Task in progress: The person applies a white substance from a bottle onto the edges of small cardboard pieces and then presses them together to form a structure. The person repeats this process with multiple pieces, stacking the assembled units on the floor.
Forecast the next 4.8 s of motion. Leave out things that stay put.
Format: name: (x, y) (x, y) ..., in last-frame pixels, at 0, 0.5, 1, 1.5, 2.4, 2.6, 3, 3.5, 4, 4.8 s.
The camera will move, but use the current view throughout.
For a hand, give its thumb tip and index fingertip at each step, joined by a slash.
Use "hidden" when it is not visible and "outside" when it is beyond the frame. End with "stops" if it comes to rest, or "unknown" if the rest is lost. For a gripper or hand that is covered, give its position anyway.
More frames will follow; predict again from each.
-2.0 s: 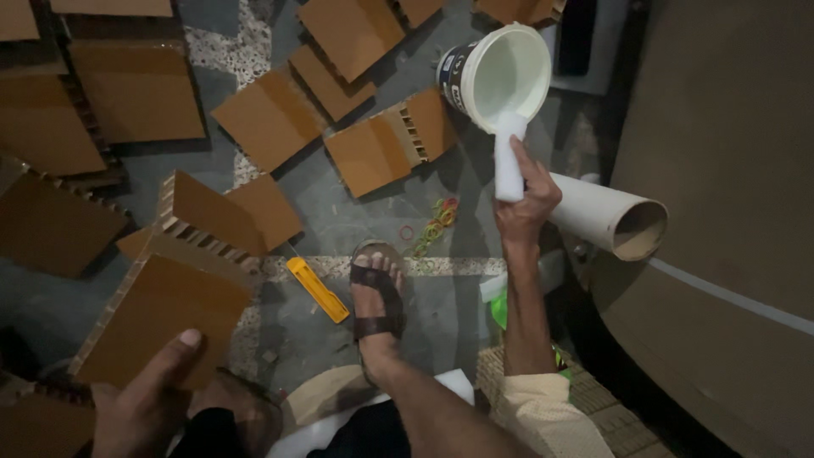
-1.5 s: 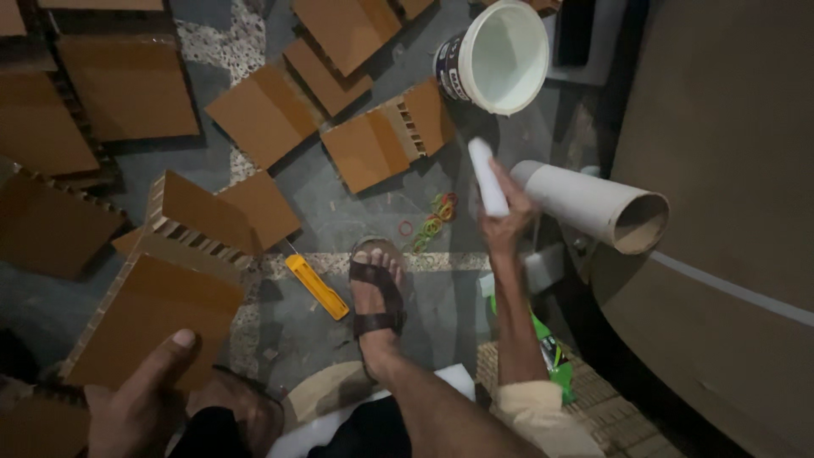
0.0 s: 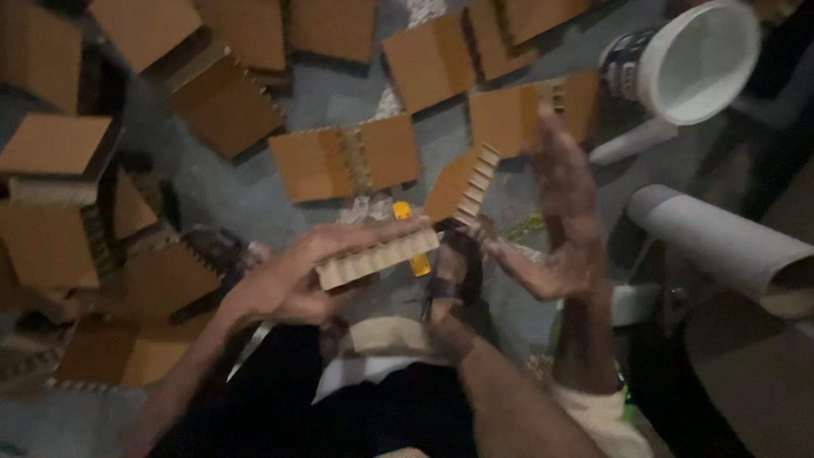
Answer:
folded honeycomb cardboard piece: (420, 229) (393, 187) (457, 181) (462, 195) (494, 205) (501, 194) (509, 162) (504, 158) (504, 158) (505, 148)
flat hinged cardboard piece: (524, 114) (524, 114) (524, 114) (524, 114) (550, 104) (542, 79) (532, 64) stops
flat taped cardboard piece: (432, 61) (432, 61) (432, 61) (432, 61) (444, 53) (435, 47) hidden hidden hidden (418, 34)
thin rubber band: hidden hidden hidden hidden hidden hidden hidden (521, 219) (492, 220) hidden
left hand: (372, 294)/(412, 221) (384, 221)/(390, 155) (425, 211)/(412, 138) (435, 263)/(432, 164) (473, 258)/(479, 174) (479, 251)/(485, 163) (489, 219)/(491, 132) (505, 228)/(496, 130) (478, 227)/(487, 208) (433, 154)/(452, 123)
right hand: (490, 242)/(538, 151) (424, 217)/(433, 187) (445, 202)/(464, 177) (515, 216)/(525, 214) (549, 153)/(537, 146) (556, 137)/(545, 130) (571, 100)/(555, 83) (535, 209)/(536, 211) (517, 222)/(524, 218) (529, 200)/(535, 158)

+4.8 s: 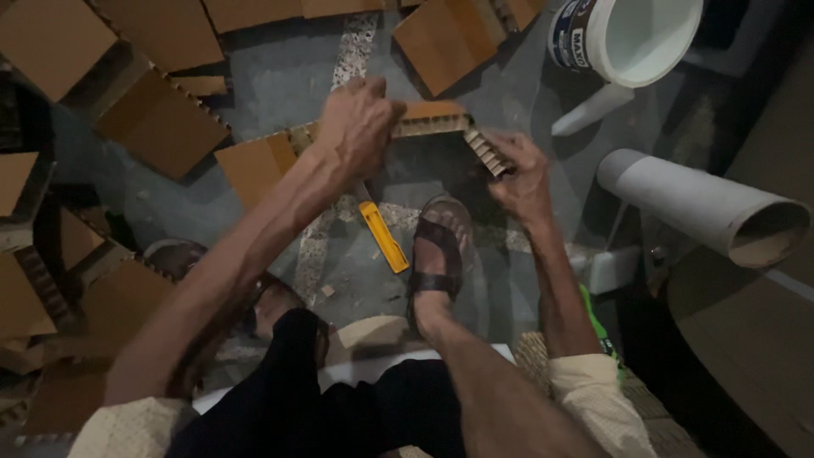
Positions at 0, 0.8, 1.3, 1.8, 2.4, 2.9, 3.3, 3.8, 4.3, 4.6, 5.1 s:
folded honeycomb cardboard piece: (452, 125) (461, 143) (468, 140) (471, 147) (471, 151) (474, 143) (467, 197) (416, 203) hidden hidden hidden
folded honeycomb cardboard piece: (267, 165) (267, 165) (267, 165) (267, 165) (267, 165) (267, 165) (267, 165) (267, 165) (239, 176) (263, 160) (239, 112)
left hand: (385, 142)/(399, 108) (446, 159)/(447, 97) (470, 185)/(453, 106) (472, 184)/(455, 104) (469, 185)/(453, 108) (472, 187)/(456, 112) (451, 212)/(451, 150) (357, 166)/(321, 112) (273, 178)/(236, 124) (283, 152)/(265, 118) (279, 122)/(274, 107)
right hand: (487, 174)/(485, 131) (467, 173)/(489, 123) (507, 149)/(482, 135) (499, 142)/(482, 136) (506, 138)/(478, 136) (505, 131)/(474, 137) (497, 170)/(472, 160) (466, 171)/(477, 172) (398, 88)/(387, 35) (371, 140)/(328, 73) (367, 133)/(368, 90)

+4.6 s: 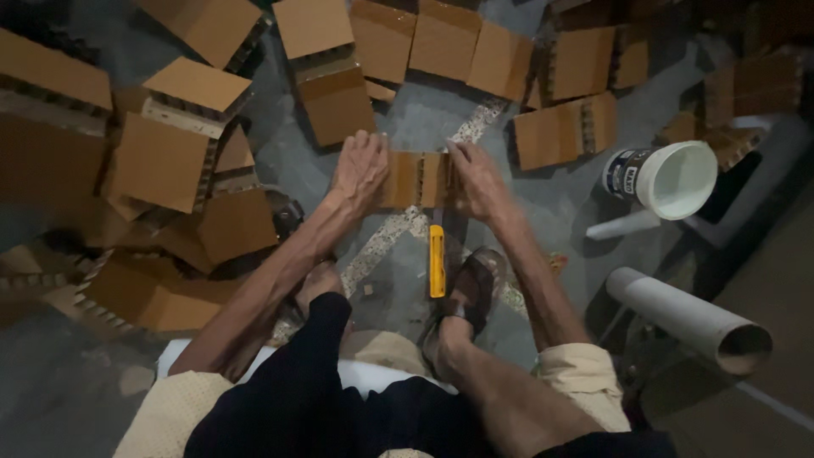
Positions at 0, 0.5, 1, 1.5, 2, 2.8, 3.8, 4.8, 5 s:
folded honeycomb cardboard piece: (415, 179) (440, 149) (454, 146) (453, 154) (451, 154) (454, 151) (466, 155) (453, 146) (454, 147)
thin rubber band: hidden hidden hidden hidden hidden (553, 264) (484, 180) (443, 187) hidden
left hand: (378, 178)/(380, 148) (402, 156)/(405, 145) (456, 162)/(435, 126) (460, 171)/(428, 142) (456, 170)/(427, 141) (459, 167)/(432, 137) (466, 162)/(452, 114) (385, 142)/(430, 108) (390, 147)/(426, 125)
right hand: (453, 196)/(449, 139) (462, 190)/(487, 163) (467, 182)/(462, 164) (481, 164)/(467, 149) (487, 155)/(465, 146) (555, 272)/(559, 265) (497, 185)/(509, 166) (474, 196)/(512, 121) (453, 190)/(512, 119)

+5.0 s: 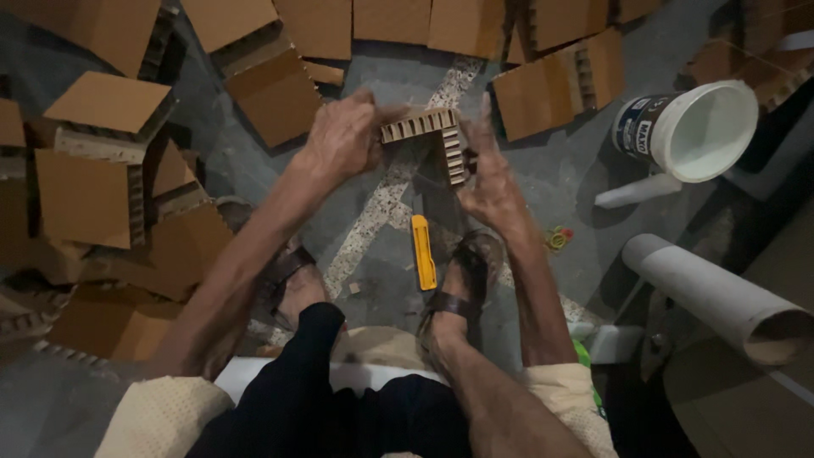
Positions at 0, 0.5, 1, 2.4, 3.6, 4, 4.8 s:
folded honeycomb cardboard piece: (435, 131) (443, 129) (451, 132) (466, 126) hidden hidden hidden
folded honeycomb cardboard piece: (254, 56) (254, 56) (254, 56) (254, 56) (413, 159) (413, 153) (408, 159)
left hand: (366, 137)/(403, 106) (450, 177)/(404, 87) (464, 174)/(429, 99) (307, 108)/(245, 87) (399, 163)/(399, 137) (421, 171)/(399, 139) (416, 174)/(392, 144)
right hand: (438, 181)/(495, 94) (438, 185)/(503, 133) (481, 146)/(495, 94) (469, 154)/(473, 147) (421, 201)/(432, 173) (449, 153)/(421, 144) (445, 158)/(421, 144)

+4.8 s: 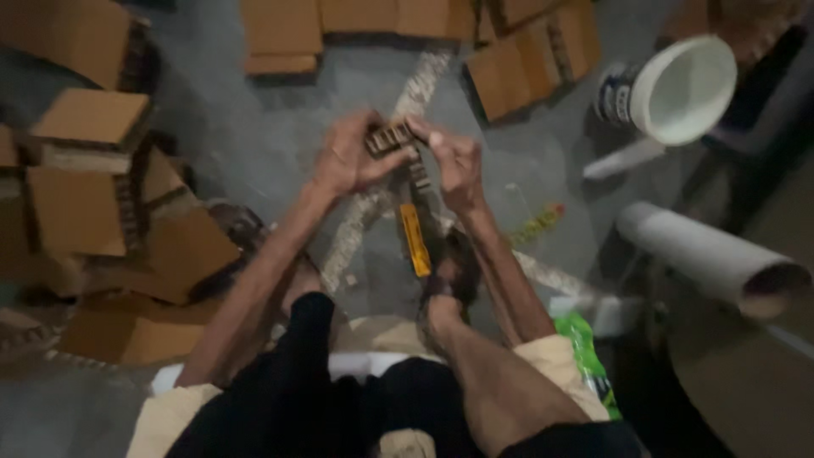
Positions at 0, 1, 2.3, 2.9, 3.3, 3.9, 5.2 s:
thin rubber band: hidden (561, 206) (400, 153) (392, 125) (356, 128) (300, 132) (300, 132)
left hand: (408, 157)/(383, 129) (418, 152)/(391, 123) (336, 150)/(358, 112) (346, 161)/(375, 131) (318, 135)/(316, 111) (290, 146)/(276, 111) (429, 177)/(381, 115)
right hand: (435, 137)/(411, 127) (565, 206)/(570, 204) (469, 180)/(475, 145) (439, 185)/(454, 104) (421, 188)/(459, 121) (411, 183)/(443, 123) (444, 117)/(455, 75)

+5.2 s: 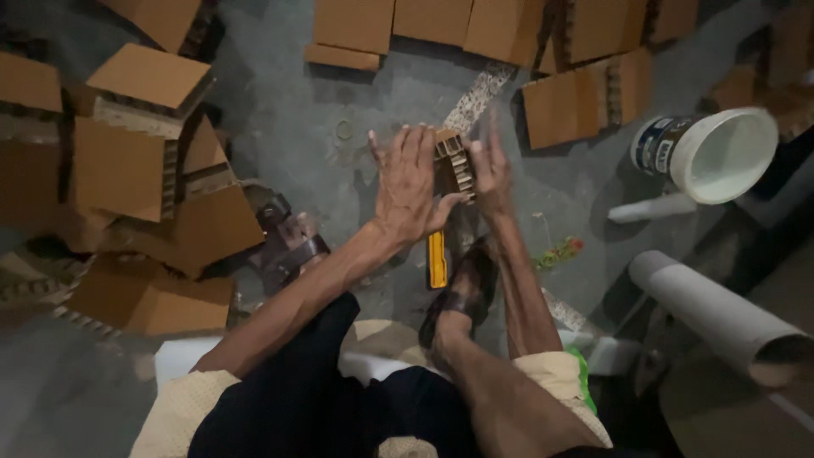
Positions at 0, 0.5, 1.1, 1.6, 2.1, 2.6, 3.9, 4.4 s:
folded honeycomb cardboard piece: (450, 153) (445, 179) hidden hidden hidden hidden hidden hidden
folded honeycomb cardboard piece: (354, 24) (354, 24) outside (405, 129) (445, 156) (445, 167) (434, 165) (431, 167)
narrow cardboard strip: (342, 57) (342, 57) (373, 75) (311, 108) stops
thin rubber band: (343, 130) hidden hidden hidden hidden hidden (329, 141) (396, 199)
left hand: (461, 197)/(427, 128) (378, 105)/(343, 58) (372, 22)/outside (362, 152)/(374, 135) (439, 171)/(423, 133) (450, 181)/(423, 150) (338, 144)/(333, 143) (371, 189)/(374, 189)
right hand: (488, 141)/(504, 102) (466, 191)/(474, 178) (608, 77)/(588, 54) (466, 158)/(462, 130) (463, 187)/(457, 156) (487, 165)/(460, 153) (466, 172)/(469, 157) (452, 219)/(480, 172)

